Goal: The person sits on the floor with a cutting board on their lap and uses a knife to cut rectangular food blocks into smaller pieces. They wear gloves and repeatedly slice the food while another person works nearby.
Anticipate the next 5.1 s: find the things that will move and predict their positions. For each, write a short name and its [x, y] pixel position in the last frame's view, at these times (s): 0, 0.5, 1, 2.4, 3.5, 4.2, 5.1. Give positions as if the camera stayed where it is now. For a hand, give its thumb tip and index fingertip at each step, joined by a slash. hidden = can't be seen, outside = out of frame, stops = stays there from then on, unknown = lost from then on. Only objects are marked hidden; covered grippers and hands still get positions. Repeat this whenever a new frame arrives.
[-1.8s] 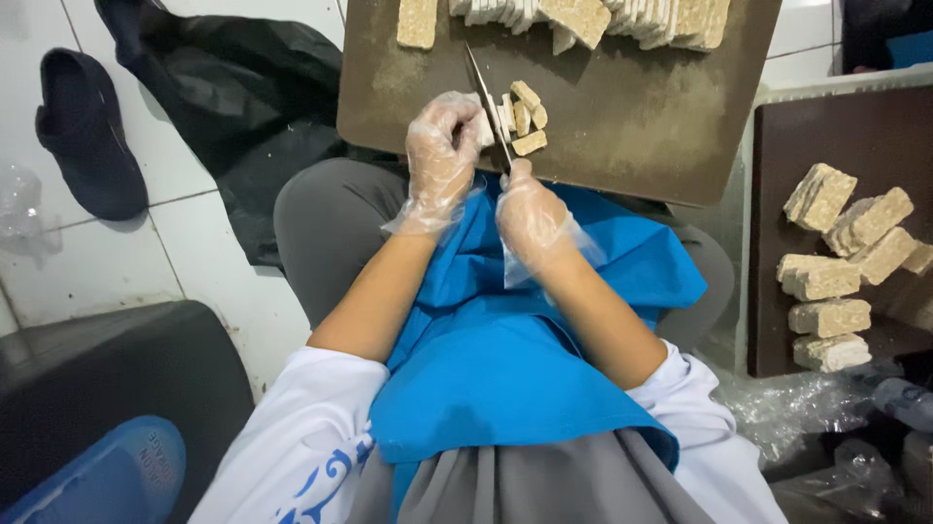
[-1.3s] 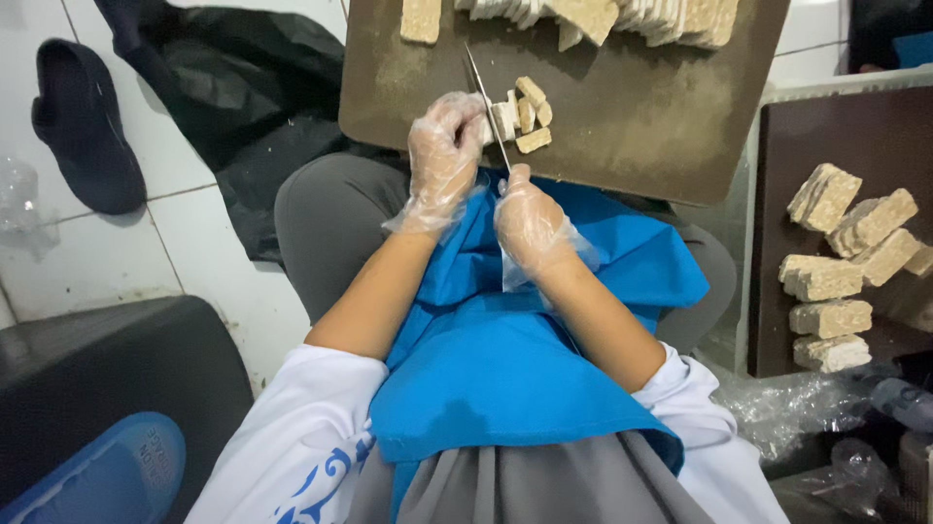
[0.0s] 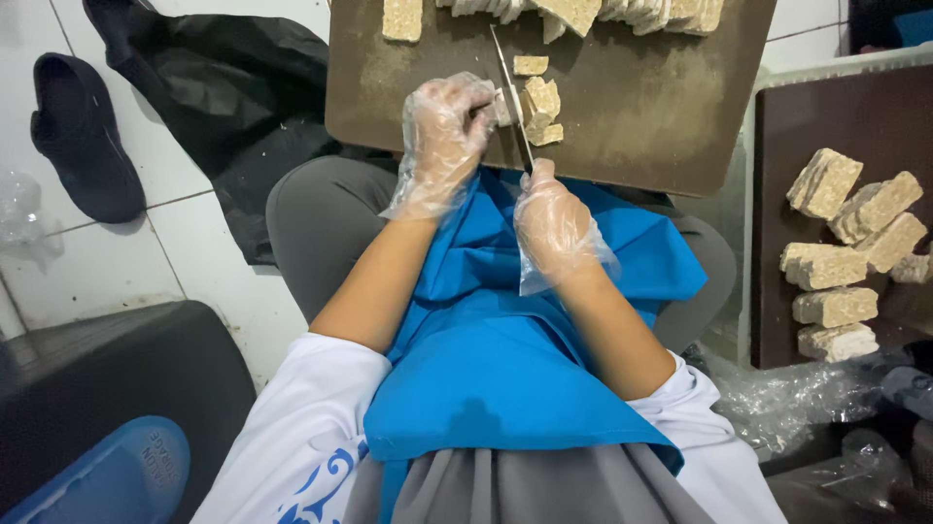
kitchen knife: [513, 102] [499, 88] [486, 118] [494, 125] [510, 118] [511, 88] [510, 86]
stack of tempeh slices: [499, 108] [492, 106] [473, 127] hidden hidden hidden hidden
stack of tempeh slices: [402, 17] [402, 17] [402, 17] outside outside [477, 83] [494, 99]
left hand: [492, 113]/[490, 98] [493, 115]/[496, 96] [467, 113]/[466, 98] [437, 6]/outside outside [469, 90]/[473, 84] [498, 119]/[493, 79]
right hand: [526, 186]/[535, 179] [518, 169]/[528, 162] [511, 199]/[515, 194] [524, 216]/[525, 181] [524, 191]/[521, 174] [521, 157]/[516, 160] [530, 174]/[535, 166]

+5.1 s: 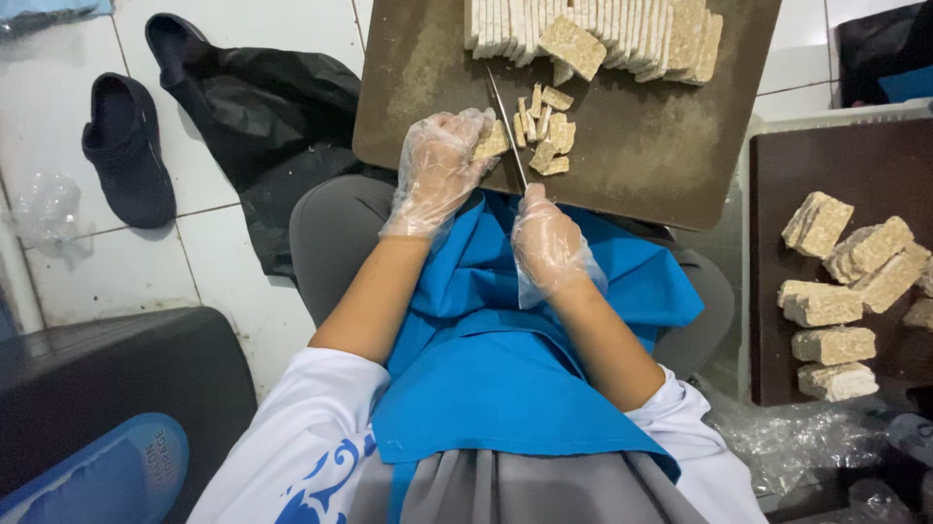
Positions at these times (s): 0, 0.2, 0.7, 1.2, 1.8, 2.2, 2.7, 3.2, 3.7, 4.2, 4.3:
kitchen knife: [507, 128] [506, 121] [505, 125] [501, 119] [501, 115] [492, 109] [488, 112] [488, 124] [481, 121] stops
left hand: [493, 159]/[489, 123] [489, 155]/[488, 106] [484, 160]/[489, 115] [485, 152]/[488, 119] [482, 147]/[483, 117] [476, 139]/[486, 120] [471, 140]/[482, 125] [469, 140]/[476, 123] [467, 142]/[473, 130] stops
right hand: [525, 211]/[530, 204] [524, 209]/[532, 204] [526, 212]/[534, 209] [520, 202]/[529, 201] [517, 195]/[527, 196] [507, 181]/[522, 184] [507, 189]/[518, 190] [508, 203]/[515, 202] [502, 202]/[512, 201] stops

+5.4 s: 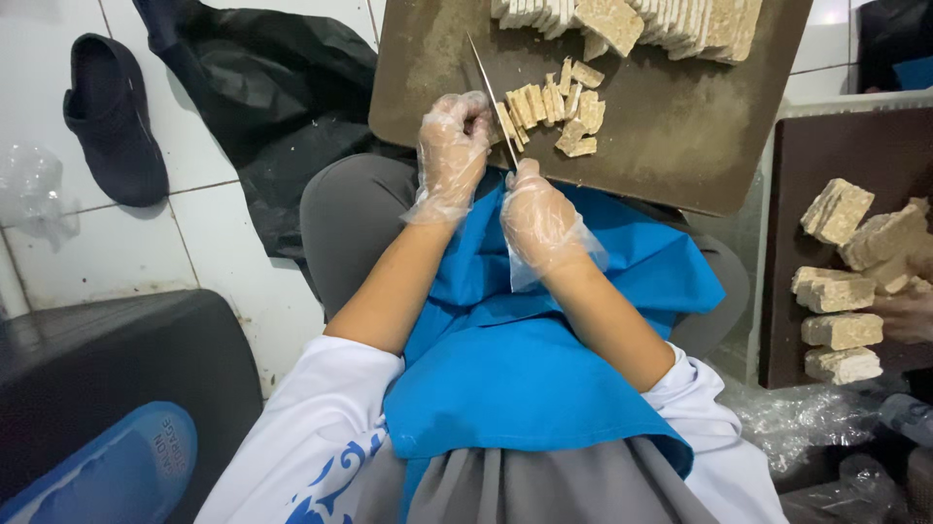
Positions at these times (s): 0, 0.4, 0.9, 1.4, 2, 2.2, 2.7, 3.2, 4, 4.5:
kitchen knife: [493, 102] [489, 94] [482, 99] [561, 96] [531, 114] [551, 106] [529, 95] [529, 98] [520, 101] [518, 90]
stack of tempeh slices: hidden hidden hidden outside outside [500, 56] [504, 110] [500, 116] [507, 121] [509, 116]
pile of cut tempeh pieces: [560, 109] [560, 109] [560, 109] [583, 119] [580, 116] [596, 113] [584, 112] stops
left hand: [483, 115]/[484, 103] [479, 119]/[482, 107] [479, 119]/[481, 108] outside outside [472, 66]/[477, 45] [495, 134]/[493, 82] [489, 142]/[486, 93] [499, 137]/[507, 94] [495, 126]/[505, 95]
right hand: [513, 182]/[523, 184] [513, 167]/[520, 166] [511, 176]/[517, 172] [564, 173]/[571, 152] [541, 190]/[548, 191] [552, 179]/[558, 179] [540, 190]/[547, 178] [539, 189]/[546, 182] [544, 197]/[549, 191] [534, 179]/[546, 180]

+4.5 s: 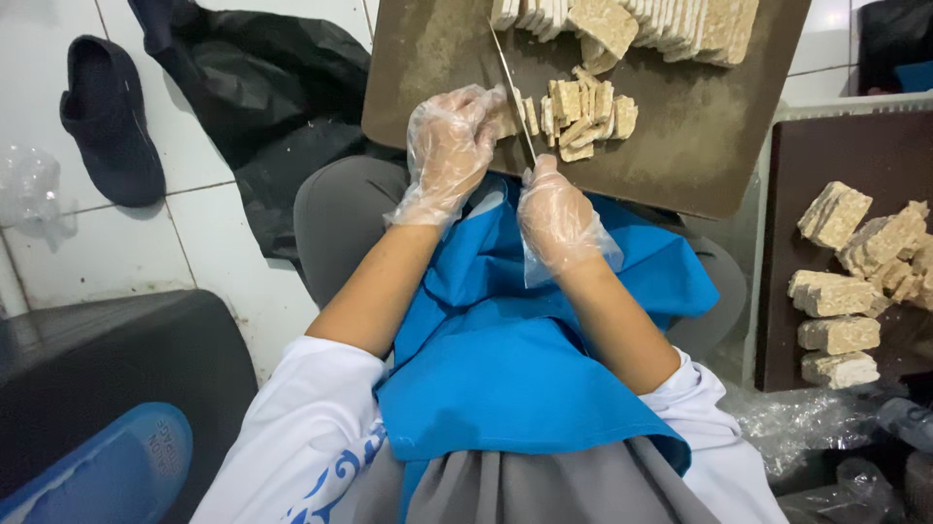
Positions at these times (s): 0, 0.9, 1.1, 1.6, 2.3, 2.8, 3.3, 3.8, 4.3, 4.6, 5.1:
kitchen knife: [513, 93] [500, 87] [500, 87] [504, 85] [489, 106] [489, 103] [488, 101] [484, 90] [484, 94] [480, 111] [544, 86]
stack of tempeh slices: [504, 119] [498, 120] [497, 123] [500, 124] [493, 133] [489, 132] [488, 131] [486, 128] [484, 133] [483, 133] hidden
left hand: [490, 129]/[499, 98] [490, 117]/[495, 107] [486, 119]/[493, 103] [486, 121]/[492, 108] [479, 125]/[485, 113] [479, 125]/[481, 114] [478, 125]/[480, 111] [472, 125]/[474, 112] [475, 119]/[473, 105] [474, 119]/[472, 110] [524, 109]/[528, 92]
right hand: [530, 182]/[541, 183] [516, 165]/[527, 164] [521, 175]/[530, 174] [519, 167]/[532, 169] [514, 187]/[522, 184] [509, 186]/[517, 183] [508, 182]/[518, 184] [507, 177]/[518, 175] [506, 161]/[516, 161] [505, 183]/[515, 184] [549, 174]/[555, 166]

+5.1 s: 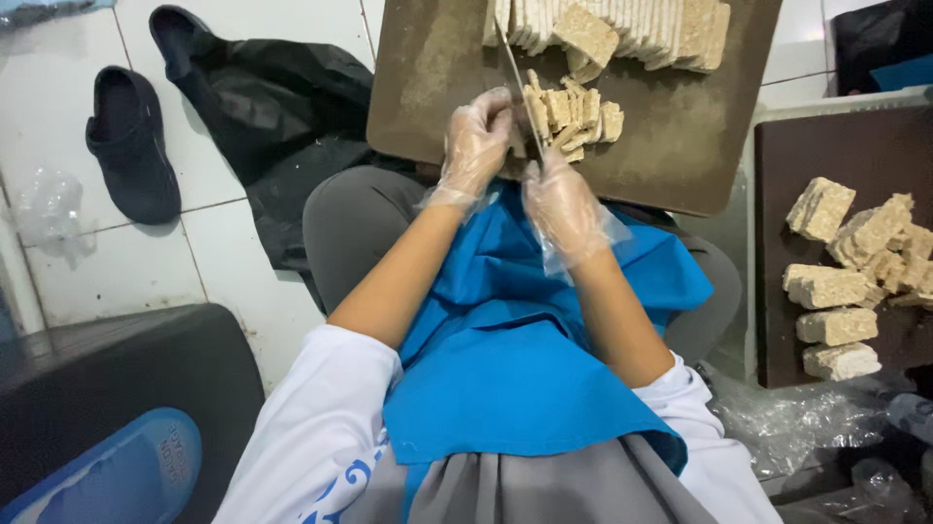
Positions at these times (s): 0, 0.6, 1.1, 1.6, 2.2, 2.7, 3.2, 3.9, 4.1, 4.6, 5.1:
kitchen knife: [520, 90] [565, 134] [500, 150] [525, 113] [520, 112] [516, 108] [508, 111] [498, 114] [493, 105] [495, 116] [489, 106]
stack of tempeh slices: [496, 20] [496, 20] outside [499, 133] [502, 134] [500, 135] [500, 136] [493, 137] stops
left hand: [504, 114]/[507, 98] [535, 43]/[566, 35] [493, 11]/outside [485, 167]/[487, 114] [499, 151]/[498, 109] [497, 163]/[492, 105] [493, 145]/[500, 114] [486, 140]/[491, 116] [485, 142]/[491, 118] [480, 138]/[489, 115] [477, 136]/[486, 117]
right hand: [529, 173]/[535, 166] [578, 193]/[582, 161] [514, 205]/[518, 188] [537, 188]/[544, 174] [533, 192]/[545, 176] [527, 188]/[545, 191] [524, 191]/[539, 196] [521, 203]/[537, 209] [514, 190]/[531, 194] [518, 198]/[531, 201] [515, 187]/[529, 191]

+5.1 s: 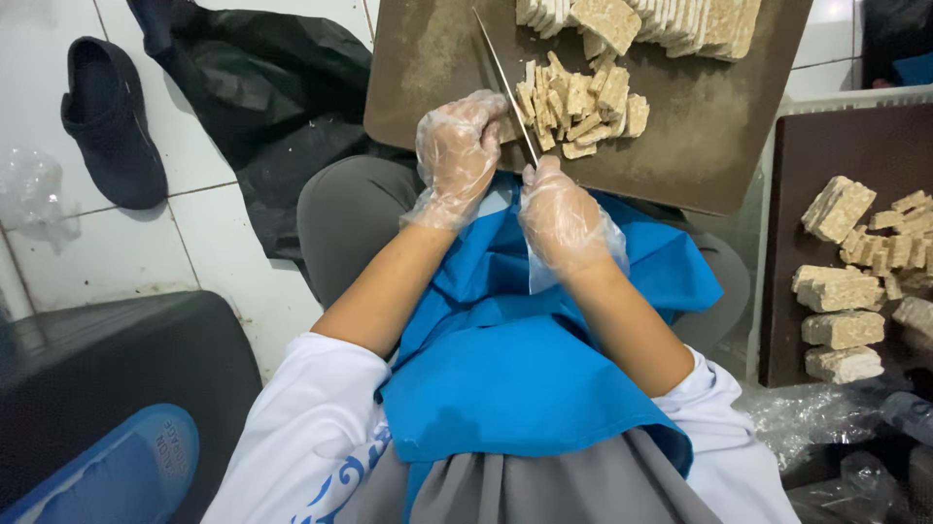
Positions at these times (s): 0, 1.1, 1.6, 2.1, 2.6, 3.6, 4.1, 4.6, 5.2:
kitchen knife: [506, 90] [501, 92] [500, 89] [509, 82] [502, 98] [498, 75] [493, 75] [492, 93] [633, 39]
left hand: [493, 125]/[504, 104] [489, 130]/[498, 111] [489, 125]/[497, 106] [504, 136]/[503, 93] [486, 117]/[499, 94] [484, 112]/[489, 96] [485, 115]/[491, 97] [488, 114]/[490, 100] [549, 50]/[557, 38]
right hand: [530, 179]/[544, 183] [524, 182]/[536, 186] [523, 179]/[533, 183] [520, 166]/[538, 159] [522, 186]/[544, 191] [515, 153]/[537, 150] [507, 154]/[527, 151] [514, 179]/[529, 183] [609, 148]/[609, 143]

